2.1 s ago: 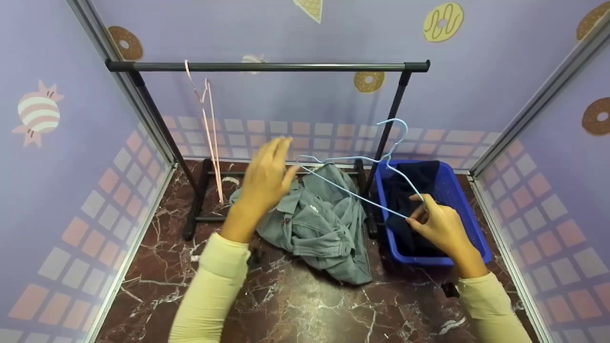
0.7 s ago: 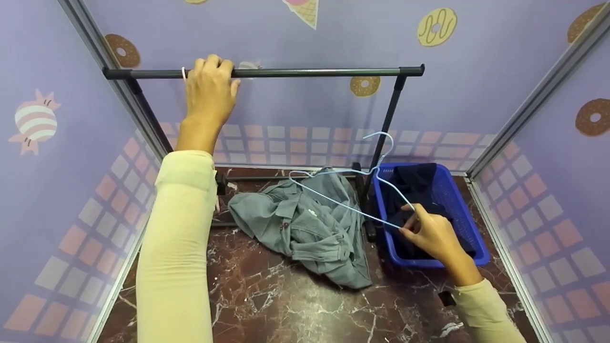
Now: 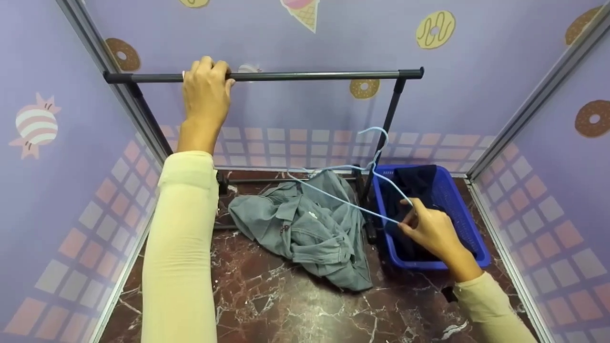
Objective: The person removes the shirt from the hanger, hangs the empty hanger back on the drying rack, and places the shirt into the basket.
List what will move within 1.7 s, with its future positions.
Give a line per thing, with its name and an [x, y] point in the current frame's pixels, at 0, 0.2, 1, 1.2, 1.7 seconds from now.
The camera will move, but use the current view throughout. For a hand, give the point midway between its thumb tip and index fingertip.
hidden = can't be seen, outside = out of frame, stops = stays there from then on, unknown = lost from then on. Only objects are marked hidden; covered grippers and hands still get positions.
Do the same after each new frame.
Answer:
light blue hanger: [357, 188] [353, 177] [316, 136] [303, 131] [281, 121]
right hand: [397, 210] [393, 198] [363, 162] [354, 156] [330, 143]

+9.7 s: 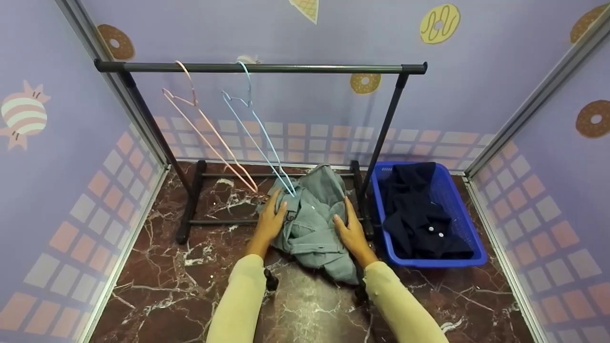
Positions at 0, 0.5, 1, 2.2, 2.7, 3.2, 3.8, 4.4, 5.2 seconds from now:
grey-green shirt: [315, 222] [318, 223] [321, 223] [325, 220] [337, 214] [365, 207] [411, 187] [428, 198] [415, 208]
left hand: [280, 191] [290, 195] [304, 198] [314, 198] [327, 197] [353, 196] [398, 178] [411, 179] [388, 190]
right hand: [337, 202] [337, 201] [336, 200] [334, 199] [350, 195] [379, 194] [433, 170] [441, 171] [427, 188]

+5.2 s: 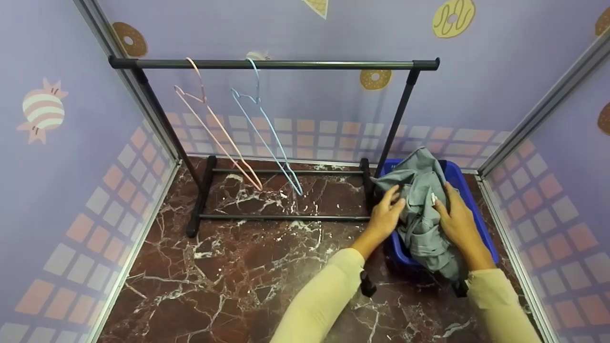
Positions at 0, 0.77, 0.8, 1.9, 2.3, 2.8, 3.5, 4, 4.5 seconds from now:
left hand: [397, 188] [369, 185] [369, 185] [358, 190] [347, 189] [345, 191] [343, 194] [336, 193] [327, 197]
right hand: [437, 187] [411, 213] [411, 213] [413, 212] [426, 220] [427, 230] [436, 222] [435, 216] [419, 216]

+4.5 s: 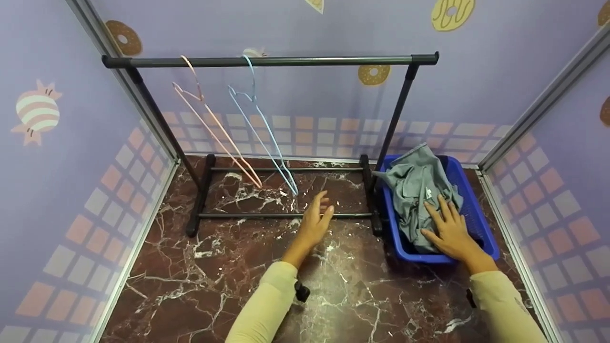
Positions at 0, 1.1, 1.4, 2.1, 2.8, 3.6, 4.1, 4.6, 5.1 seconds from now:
left hand: [326, 195] [305, 210] [301, 212] [302, 216] unknown
right hand: [420, 213] [420, 214] [425, 200] [380, 179] [401, 170] [395, 181] [396, 180] [390, 189] [391, 198]

